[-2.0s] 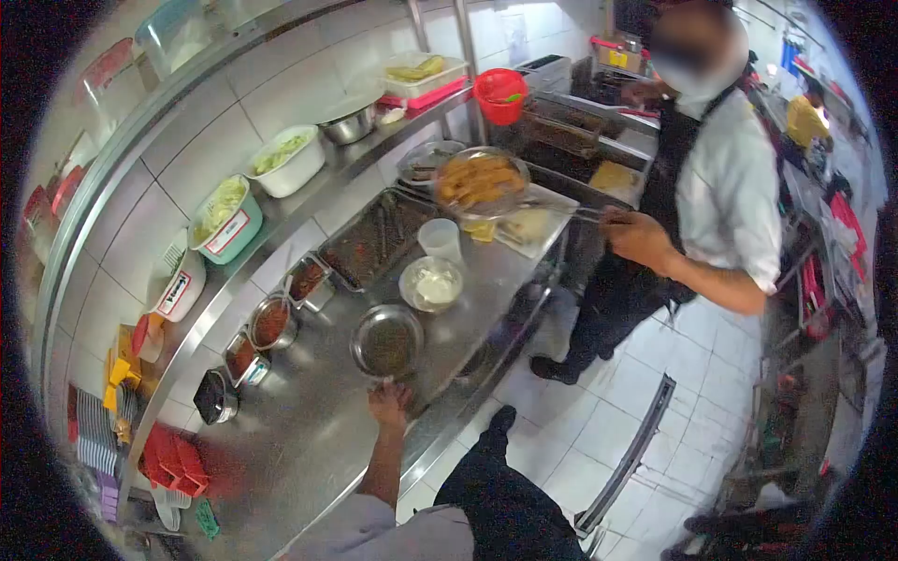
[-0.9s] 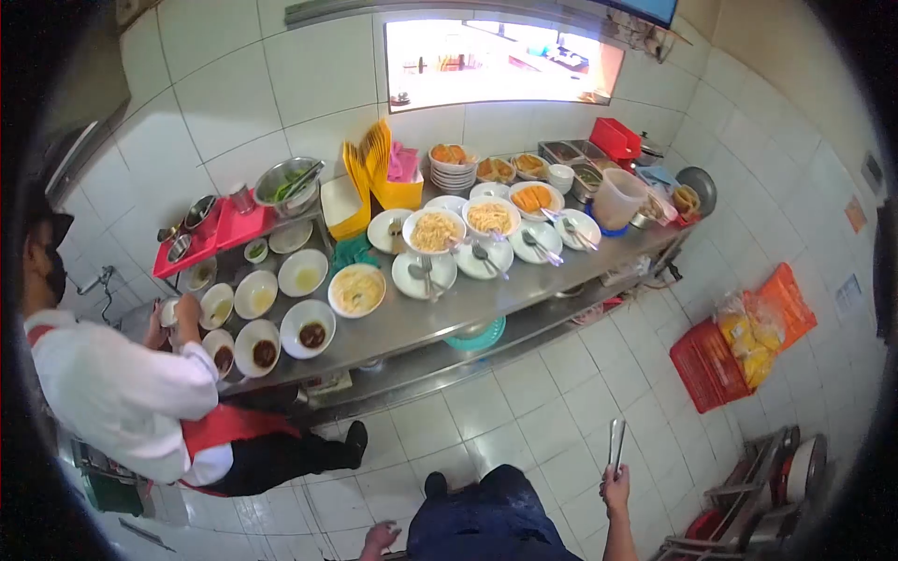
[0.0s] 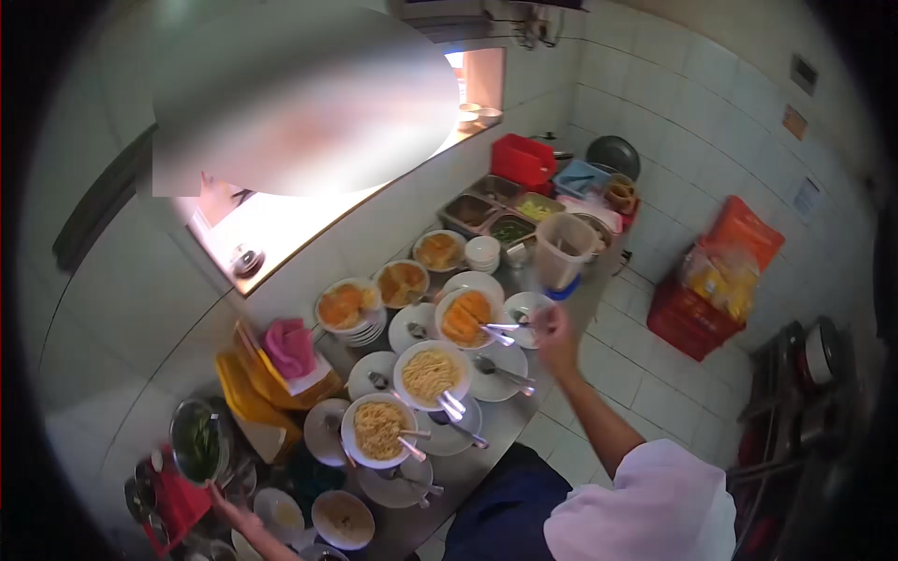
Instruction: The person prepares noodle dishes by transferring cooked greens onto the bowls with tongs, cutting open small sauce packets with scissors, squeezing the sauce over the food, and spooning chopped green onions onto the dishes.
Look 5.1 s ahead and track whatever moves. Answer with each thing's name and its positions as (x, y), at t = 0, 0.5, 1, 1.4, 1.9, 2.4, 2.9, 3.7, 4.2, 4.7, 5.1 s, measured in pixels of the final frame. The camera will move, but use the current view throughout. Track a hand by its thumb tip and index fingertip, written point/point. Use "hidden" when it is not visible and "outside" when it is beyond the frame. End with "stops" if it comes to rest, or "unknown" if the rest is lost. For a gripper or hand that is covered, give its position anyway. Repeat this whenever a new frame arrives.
steel bowl of cooked greens: (201, 440) (201, 440) (334, 422) (438, 320) (450, 367) (465, 354) (442, 352) (443, 345) (444, 344) (430, 331) (423, 328)
metal tongs: (525, 323) (585, 193) (564, 199) (547, 204) stops
metal tongs: hidden hidden hidden (473, 360) (483, 373) (461, 316) (439, 268) (458, 321) (458, 311) (428, 229) (386, 240)
left hand: (211, 490)/(207, 483) (223, 485)/(199, 481) (380, 508)/(351, 517) (459, 389)/(443, 397) (457, 413)/(439, 415) (476, 404)/(455, 405) (454, 424)/(435, 429) (465, 403)/(449, 409) (468, 401)/(448, 403) (448, 398)/(432, 405) (455, 394)/(438, 405)
right hand: (540, 320)/(545, 314) (595, 205)/(601, 196) (553, 198)/(550, 188) (504, 321)/(483, 331) (474, 363)/(454, 370) (448, 302)/(447, 300) (441, 252)/(435, 250) (447, 312)/(441, 298) (445, 294)/(446, 295) (418, 208)/(419, 210) (380, 224)/(382, 223)

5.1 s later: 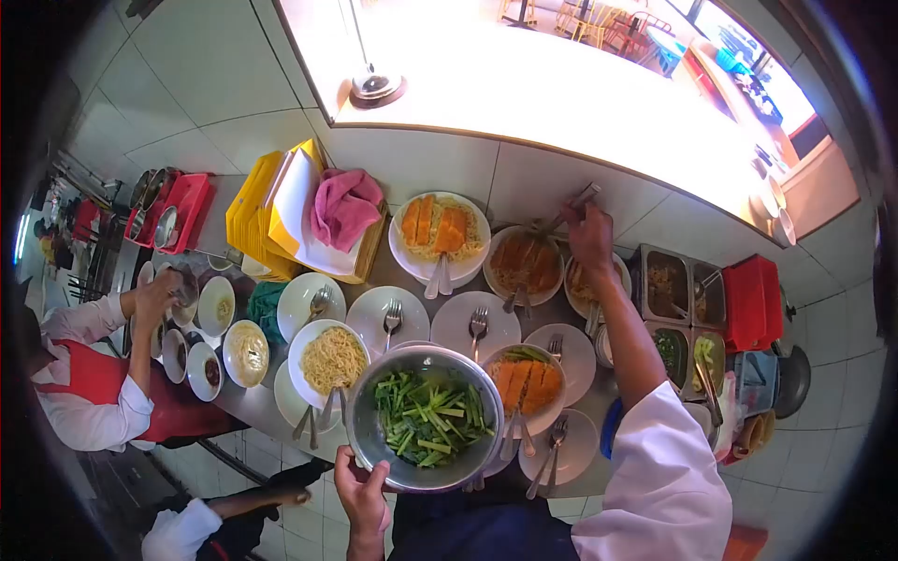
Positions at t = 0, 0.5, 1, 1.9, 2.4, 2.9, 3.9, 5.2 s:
steel bowl of cooked greens: (424, 417) (427, 413) (426, 416) (436, 419) (439, 420) (439, 407) (438, 394) (440, 398)
metal tongs: (564, 213) (560, 225) (559, 223) (571, 220) (576, 227) (625, 309) (593, 237) (564, 218)
left hand: (387, 465)/(365, 453) (386, 459)/(364, 445) (385, 462)/(363, 448) (392, 464)/(371, 448) (394, 466)/(372, 449) (395, 450)/(377, 437) (391, 438)/(373, 420) (392, 437)/(370, 420)
right hand: (568, 207)/(573, 206) (558, 227)/(563, 225) (552, 227)/(553, 223) (566, 221)/(569, 218) (573, 230)/(573, 225) (583, 309)/(594, 295) (598, 228)/(598, 226) (563, 221)/(570, 214)

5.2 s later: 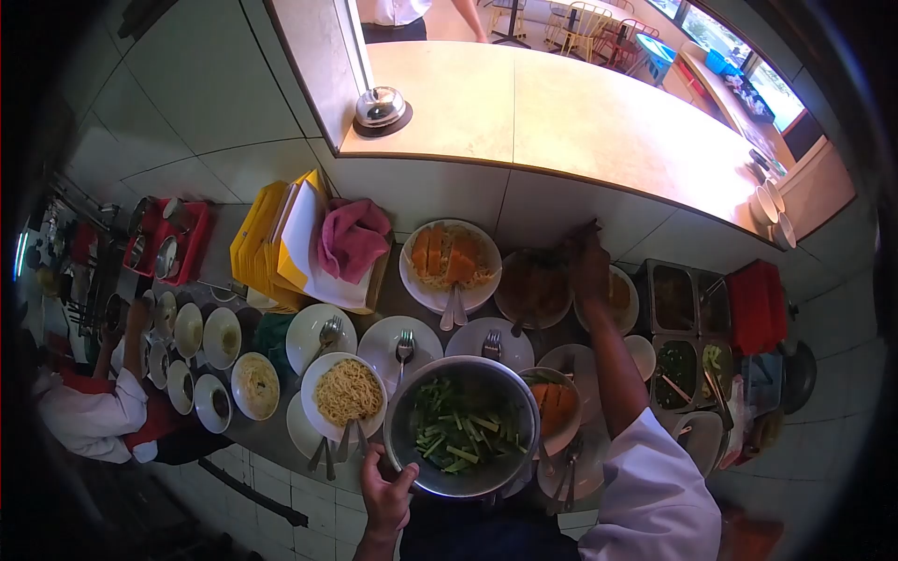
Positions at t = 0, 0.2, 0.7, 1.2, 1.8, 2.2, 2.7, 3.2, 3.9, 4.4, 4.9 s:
steel bowl of cooked greens: (462, 426) (463, 429) (465, 432) (467, 423) (461, 447) (468, 450) (449, 426) (424, 421) (420, 416) stops
metal tongs: (572, 240) (581, 243) (575, 248) (540, 389) (549, 408) (528, 427) (549, 398) (538, 312) (482, 209) (487, 200) (475, 201)
left hand: (416, 468)/(393, 452) (417, 470)/(396, 457) (417, 471)/(397, 462) (426, 469)/(407, 456) (416, 487)/(400, 472) (421, 486)/(404, 476) (405, 471)/(385, 456) (385, 466)/(364, 454) (380, 460)/(359, 442) stops
right hand: (573, 243)/(579, 235) (576, 243)/(582, 239) (575, 249)/(580, 243) (534, 392)/(543, 372) (535, 413)/(545, 403) (516, 429)/(526, 421) (559, 389)/(563, 382) (557, 297)/(552, 295) (471, 211)/(479, 203) (487, 203)/(488, 193) (476, 203)/(477, 195)

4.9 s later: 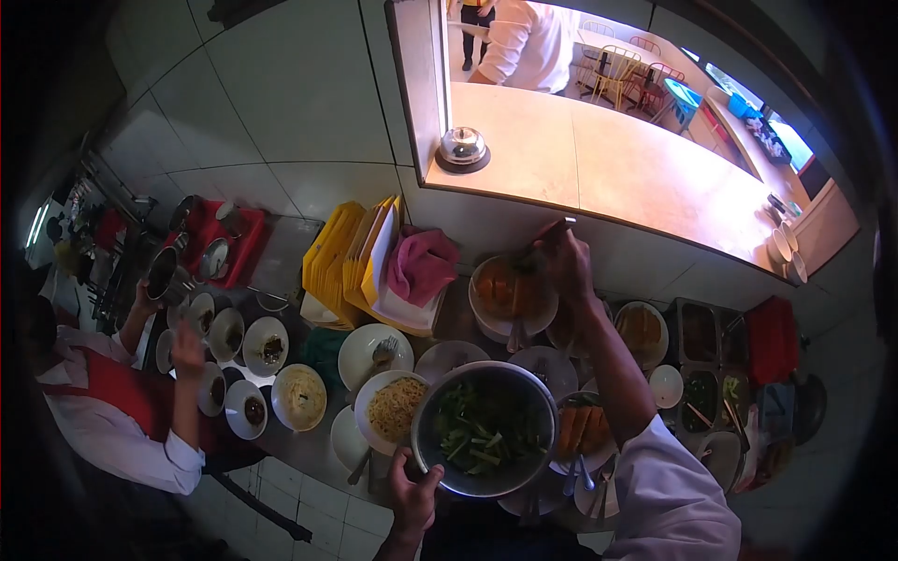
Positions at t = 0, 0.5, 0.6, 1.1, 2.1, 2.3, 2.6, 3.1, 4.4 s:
steel bowl of cooked greens: (485, 428) (477, 421) (477, 423) (483, 434) (491, 461) stops
metal tongs: (544, 240) (604, 283) (579, 351) (539, 408) (510, 498) (536, 470) (562, 438) (527, 476) (564, 446)
left hand: (442, 469)/(421, 455) (439, 466)/(418, 455) (441, 466)/(420, 457) (447, 482)/(431, 474) (448, 502)/(436, 491) (449, 500)/(435, 488) (444, 495)/(430, 482) stops
right hand: (545, 242)/(547, 235) (580, 295)/(594, 277) (565, 355)/(581, 335) (533, 426)/(550, 408) (498, 508)/(508, 493) (525, 476)/(537, 465) (574, 428)/(576, 420) (515, 476)/(527, 468) (553, 450)/(566, 442)

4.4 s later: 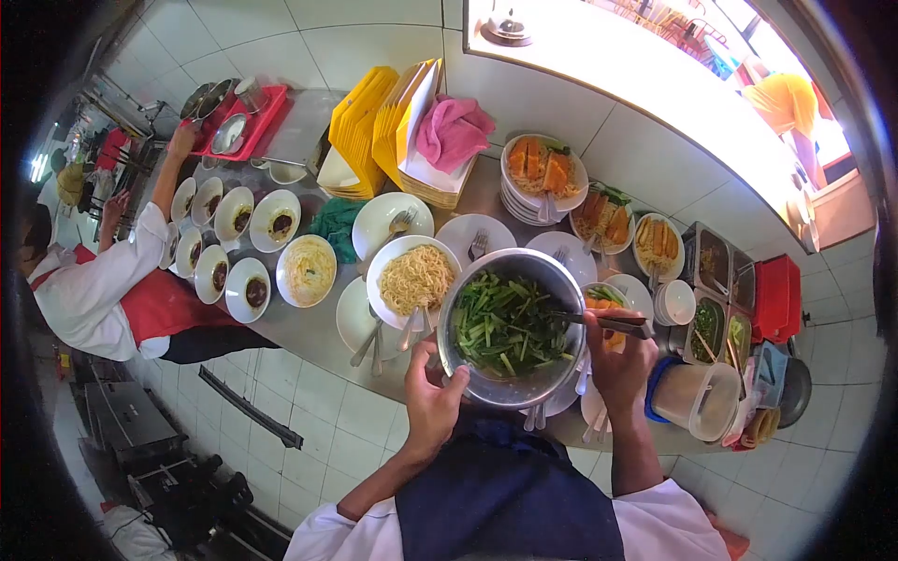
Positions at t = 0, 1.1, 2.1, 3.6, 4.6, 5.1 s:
steel bowl of cooked greens: (511, 328) (503, 311) (499, 307) (526, 342) (507, 326) (517, 331)
metal tongs: (596, 320) (601, 152) (645, 156) (577, 388) (655, 274) (648, 293)
left hand: (464, 368)/(449, 351) (458, 353)/(441, 333) (450, 352)/(433, 331) (475, 386)/(460, 366) (460, 370)/(440, 352) (468, 373)/(451, 350)
right hand: (585, 323)/(599, 317) (609, 145)/(614, 145) (633, 162)/(640, 151) (560, 393)/(577, 384) (650, 283)/(659, 272) (647, 296)/(655, 288)

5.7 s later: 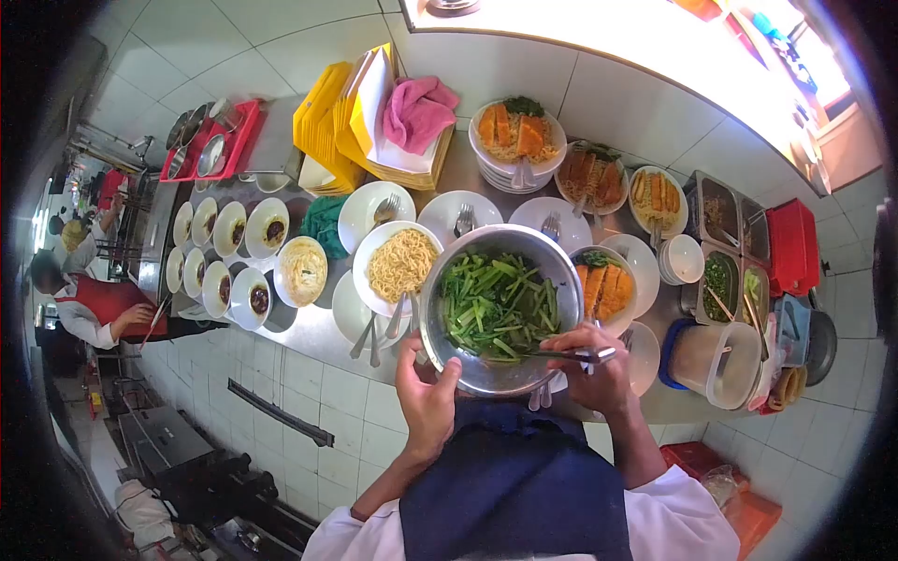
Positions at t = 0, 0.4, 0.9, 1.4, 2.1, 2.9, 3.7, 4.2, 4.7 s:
steel bowl of cooked greens: (501, 310) (509, 312) (493, 305) (498, 305) (512, 307) (537, 305) (524, 297) (525, 294) (522, 288)
metal tongs: (568, 355) (612, 327) (656, 247) (586, 317) (608, 304) (719, 171) (637, 146) (631, 142) (601, 256)
left hand: (457, 362)/(437, 344) (463, 362)/(446, 344) (447, 355)/(427, 336) (454, 355)/(434, 339) (465, 353)/(448, 339) (486, 353)/(467, 330) (479, 349)/(459, 329) (480, 345)/(457, 321) (481, 337)/(461, 322)
right hand: (549, 357)/(560, 342) (610, 326)/(626, 316) (659, 242)/(668, 239) (581, 319)/(592, 304) (614, 300)/(627, 294) (721, 166)/(726, 168) (644, 143)/(651, 140) (635, 139)/(640, 136) (589, 264)/(609, 244)

